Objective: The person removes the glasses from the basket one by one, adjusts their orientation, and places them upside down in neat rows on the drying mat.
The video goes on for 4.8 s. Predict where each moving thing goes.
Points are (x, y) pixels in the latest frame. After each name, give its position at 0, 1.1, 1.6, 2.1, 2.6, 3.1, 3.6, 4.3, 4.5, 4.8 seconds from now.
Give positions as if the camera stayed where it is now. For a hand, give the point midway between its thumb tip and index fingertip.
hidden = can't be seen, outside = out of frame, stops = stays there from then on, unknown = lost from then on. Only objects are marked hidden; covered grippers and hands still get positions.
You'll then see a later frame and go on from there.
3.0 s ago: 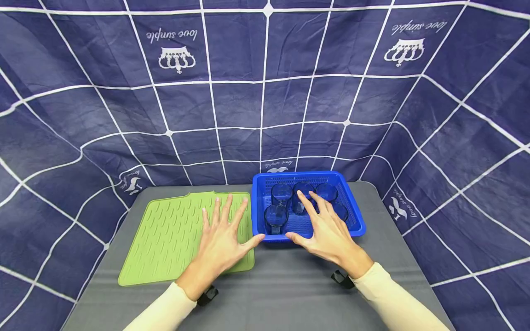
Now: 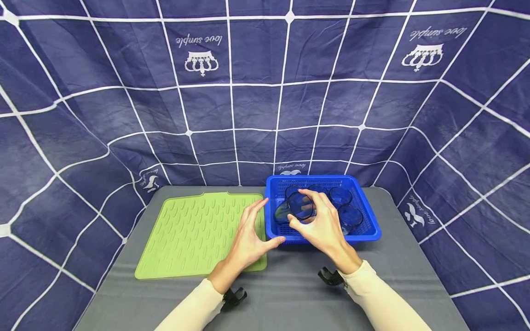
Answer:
translucent blue drinking glass: (295, 209) (274, 212) (269, 216) (271, 212) (271, 215) (265, 211) (259, 209) (247, 209) (242, 208) (235, 205)
left hand: (273, 221) (264, 218) (263, 218) (264, 215) (263, 216) (255, 213) (248, 210) (236, 208) (231, 206) (224, 203)
right hand: (291, 205) (288, 206) (286, 210) (288, 208) (288, 211) (281, 210) (275, 210) (277, 213) (278, 211) (283, 206)

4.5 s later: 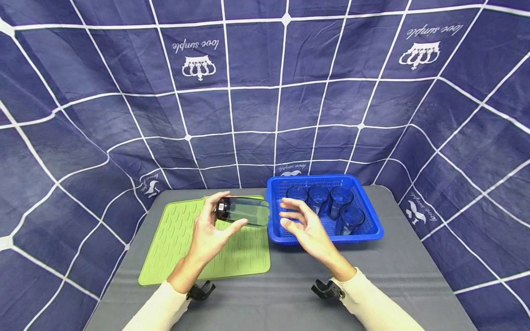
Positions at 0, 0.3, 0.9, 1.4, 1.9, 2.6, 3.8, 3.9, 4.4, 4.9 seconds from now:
translucent blue drinking glass: (243, 211) (236, 208) (224, 203) (213, 201) (202, 201) (186, 195) (175, 203) stops
left hand: (232, 210) (225, 206) (212, 200) (203, 198) (193, 194) (178, 185) (168, 193) (169, 194) stops
right hand: (279, 213) (283, 208) (295, 203) (307, 200) (326, 199) (349, 200) (353, 208) (352, 209) (350, 211) (348, 214)

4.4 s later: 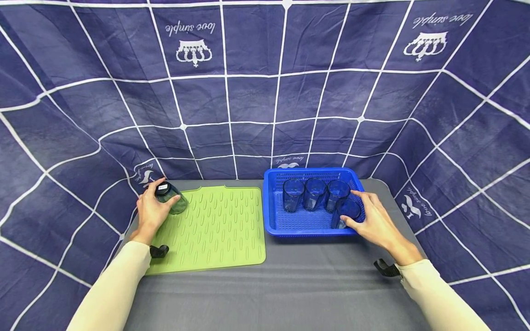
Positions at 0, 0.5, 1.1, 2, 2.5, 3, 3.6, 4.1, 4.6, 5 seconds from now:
translucent blue drinking glass: (346, 213) (347, 212) (348, 214) (349, 213) (349, 213) (352, 214) (351, 213) (353, 210) (353, 204) (344, 201)
left hand: (164, 189) (165, 189) (167, 190) (167, 190) (167, 190) (166, 190) (164, 190) (165, 188) (168, 184) (186, 182)
right hand: (347, 206) (345, 209) (344, 210) (345, 210) (345, 211) (348, 209) (344, 205) (346, 201) (345, 197) (340, 194)

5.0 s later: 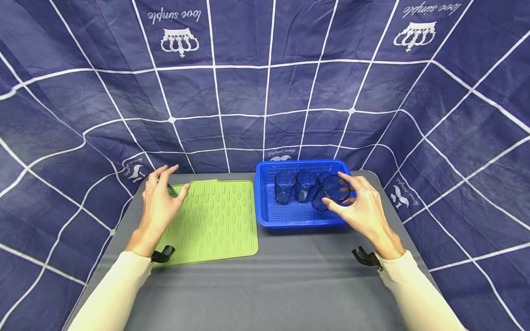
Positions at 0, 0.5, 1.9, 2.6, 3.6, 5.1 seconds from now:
translucent blue drinking glass: (331, 194) (320, 192) (290, 196) (284, 202) (274, 202) (270, 207)
left hand: (175, 177) (198, 184) (253, 203) (263, 207) (266, 206) (263, 212)
right hand: (331, 187) (321, 185) (294, 194) (296, 199) (292, 198) (289, 202)

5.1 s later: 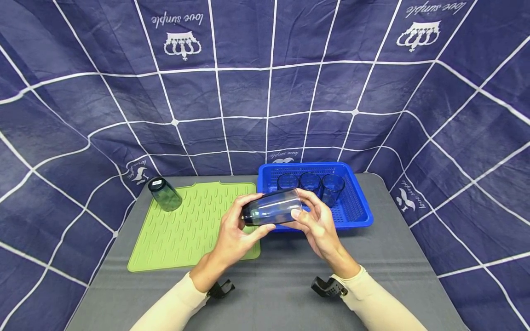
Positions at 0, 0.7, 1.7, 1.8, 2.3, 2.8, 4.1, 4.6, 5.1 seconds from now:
translucent blue drinking glass: (272, 209) (252, 203) (224, 192) (222, 191) (215, 186) (211, 184) (205, 183) (207, 187) (207, 190)
left hand: (264, 214) (242, 207) (212, 195) (211, 193) (204, 186) (201, 182) (196, 178) (199, 179) (201, 181)
right hand: (291, 203) (302, 197) (307, 188) (306, 187) (301, 184) (301, 182) (296, 179) (291, 180) (286, 182)

